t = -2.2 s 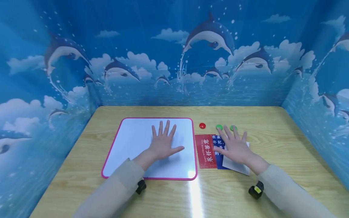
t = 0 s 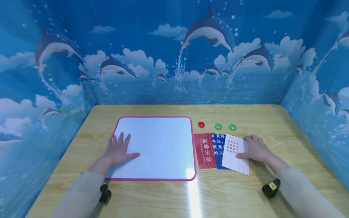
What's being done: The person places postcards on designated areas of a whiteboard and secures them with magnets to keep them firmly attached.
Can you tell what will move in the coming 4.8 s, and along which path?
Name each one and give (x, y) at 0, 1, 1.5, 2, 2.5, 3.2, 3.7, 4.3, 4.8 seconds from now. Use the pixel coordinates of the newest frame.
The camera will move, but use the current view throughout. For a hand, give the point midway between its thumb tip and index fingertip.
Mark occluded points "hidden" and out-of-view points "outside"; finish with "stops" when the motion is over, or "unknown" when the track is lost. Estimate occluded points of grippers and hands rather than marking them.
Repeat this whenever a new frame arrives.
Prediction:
white postcard: (236, 154) (238, 152) (236, 150) (222, 147) (201, 144) (181, 145) stops
right hand: (239, 148) (246, 142) (243, 139) (228, 134) (208, 132) (187, 131) (187, 132) (193, 126) (208, 125)

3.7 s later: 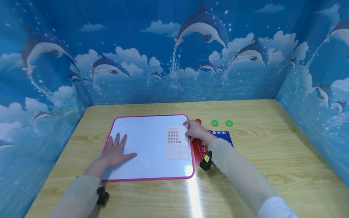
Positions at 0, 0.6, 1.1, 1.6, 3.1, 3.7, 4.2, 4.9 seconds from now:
green round magnet: (229, 123) (229, 123) (229, 123) hidden (229, 123) (228, 123) (221, 121) (199, 120)
right hand: (184, 130) (190, 124) (205, 122) (216, 122) (229, 124) (228, 123) (221, 121) (198, 120)

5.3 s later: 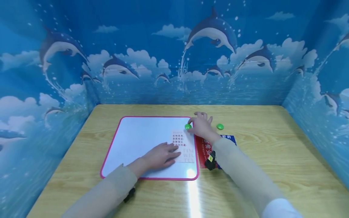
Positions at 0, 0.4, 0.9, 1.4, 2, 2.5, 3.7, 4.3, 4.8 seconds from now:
blue postcard: (228, 140) (228, 140) (228, 140) (228, 140) (228, 140) (228, 140) (228, 140) (231, 154) (231, 152)
green round magnet: (188, 127) (183, 130) stops
right hand: (188, 127) (183, 130) (182, 131) (182, 132) (185, 126) (198, 127) (225, 140) (227, 142) (228, 141)

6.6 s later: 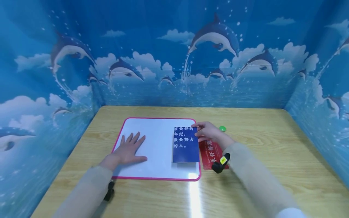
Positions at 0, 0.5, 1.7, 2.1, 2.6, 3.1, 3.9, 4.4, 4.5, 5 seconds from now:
blue postcard: (186, 144) (168, 142) (160, 143) stops
right hand: (194, 131) (178, 129) (168, 131) (170, 126) (175, 124) (183, 122) (212, 123) (224, 125) (225, 126) (226, 129)

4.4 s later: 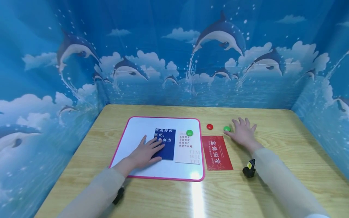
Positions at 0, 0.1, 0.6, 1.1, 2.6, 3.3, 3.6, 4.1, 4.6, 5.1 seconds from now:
green round magnet: (227, 129) (227, 129) (227, 129) (227, 129) (185, 124) (169, 128) (166, 129) (164, 132) stops
right hand: (229, 126) (230, 126) (231, 129) (228, 129) (185, 124) (169, 129) (165, 129) (164, 132) (164, 130) (173, 125)

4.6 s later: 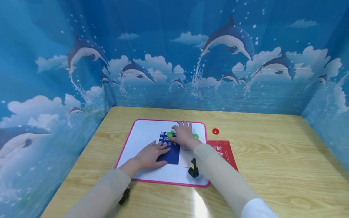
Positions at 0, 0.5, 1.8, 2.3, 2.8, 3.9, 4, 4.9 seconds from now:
red postcard: (224, 151) (224, 151) (224, 151) (224, 151) (224, 151) (233, 160) (232, 160) (220, 152)
left hand: (169, 156) (169, 145) (155, 138) (149, 139) unknown
right hand: (170, 133) (179, 128) (218, 134) (224, 140) (224, 147) (231, 144) (232, 144) (223, 136)

